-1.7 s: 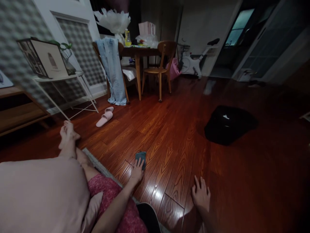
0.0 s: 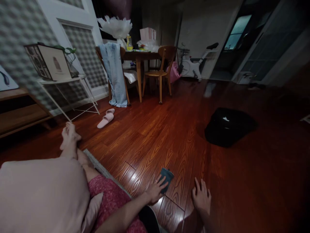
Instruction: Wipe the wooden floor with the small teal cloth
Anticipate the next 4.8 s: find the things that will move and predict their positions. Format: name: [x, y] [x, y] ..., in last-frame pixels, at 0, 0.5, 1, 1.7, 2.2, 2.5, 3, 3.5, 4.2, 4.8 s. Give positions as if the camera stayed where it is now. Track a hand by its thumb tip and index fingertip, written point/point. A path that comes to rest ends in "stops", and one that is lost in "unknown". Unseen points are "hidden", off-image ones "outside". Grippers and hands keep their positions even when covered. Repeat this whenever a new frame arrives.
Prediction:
small teal cloth: [165, 181] [138, 160] [155, 171] [136, 159] [141, 168] [168, 185] [138, 161] [175, 196] [154, 171] [165, 188]
left hand: [164, 195]/[168, 182] [141, 168]/[141, 160] [156, 183]/[158, 171] [139, 167]/[139, 160] [144, 176]/[144, 168] [168, 200]/[170, 187] [140, 172]/[142, 162] [172, 213]/[177, 203] [157, 186]/[158, 172] [164, 209]/[168, 188]

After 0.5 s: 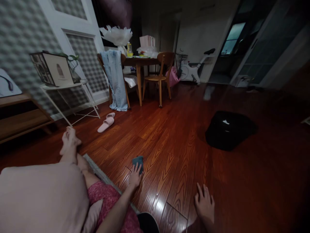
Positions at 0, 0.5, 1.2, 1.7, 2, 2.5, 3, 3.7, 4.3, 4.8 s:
small teal cloth: [138, 164] [155, 176] [136, 164] [141, 172] [169, 191] [138, 166] [177, 203] [155, 176] [166, 194] [165, 189]
left hand: [141, 173]/[142, 165] [157, 189]/[159, 177] [140, 172]/[140, 164] [145, 181]/[145, 173] [169, 207]/[172, 193] [141, 177]/[142, 166] [174, 221]/[180, 210] [158, 192]/[159, 177] [166, 217]/[170, 194] [149, 205]/[153, 183]
right hand: [197, 194]/[198, 184] [198, 194]/[198, 184] [198, 195]/[198, 184] [197, 194]/[198, 184] [197, 195]/[198, 184] [197, 195]/[198, 184] [197, 195]/[198, 184] [197, 194]/[198, 184] [196, 192]/[197, 181] [158, 200]/[159, 187]

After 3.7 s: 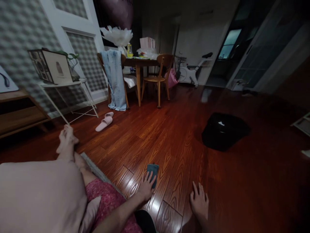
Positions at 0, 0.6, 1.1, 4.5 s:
small teal cloth: [152, 175] [163, 192] [162, 188] [190, 186]
left hand: [155, 191]/[156, 176] [162, 215]/[166, 193] [146, 203]/[150, 182] [175, 228]/[180, 198]
right hand: [193, 193]/[194, 183] [192, 191]/[193, 180] [155, 198]/[156, 185] [179, 189]/[183, 180]

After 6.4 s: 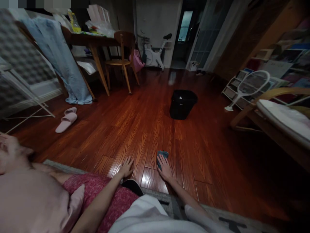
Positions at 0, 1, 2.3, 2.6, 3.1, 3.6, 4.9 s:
small teal cloth: [162, 160] [158, 150] [167, 124] [155, 128] [170, 123] [163, 119] [184, 125]
left hand: [131, 171]/[133, 159] [135, 173]/[135, 158] [150, 174]/[145, 153] stops
right hand: [157, 165]/[157, 156] [153, 156]/[153, 148] [162, 125]/[165, 122] [151, 134]/[151, 128] [165, 124]/[167, 121] [160, 122]/[161, 119] [179, 126]/[182, 124]

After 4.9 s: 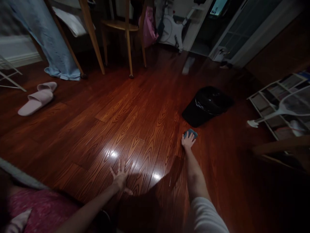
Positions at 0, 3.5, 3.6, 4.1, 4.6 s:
small teal cloth: [190, 135] [184, 153] [186, 149] [177, 146] [202, 147]
left hand: [130, 196]/[130, 162] [131, 193]/[134, 160] [129, 194]/[133, 161] [141, 189]/[146, 158] [140, 190]/[146, 158]
right hand: [183, 135]/[188, 132] [178, 155]/[180, 148] [180, 150]/[183, 145] [172, 150]/[172, 143] [194, 144]/[199, 142]

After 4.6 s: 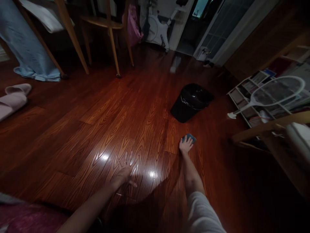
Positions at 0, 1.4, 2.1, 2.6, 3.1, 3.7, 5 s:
small teal cloth: [189, 140] [150, 177] [154, 179] [170, 193] [155, 180] [134, 182] [135, 183]
left hand: [133, 190]/[138, 157] [125, 199]/[132, 177] [112, 201]/[122, 182] [112, 203]/[123, 190] [112, 210]/[122, 188] [97, 194]/[105, 174] [92, 193]/[100, 174]
right hand: [182, 138]/[187, 136] [144, 182]/[145, 170] [145, 184]/[150, 172] [161, 194]/[169, 185] [142, 182]/[150, 172] [123, 192]/[127, 177] [125, 191]/[131, 176]

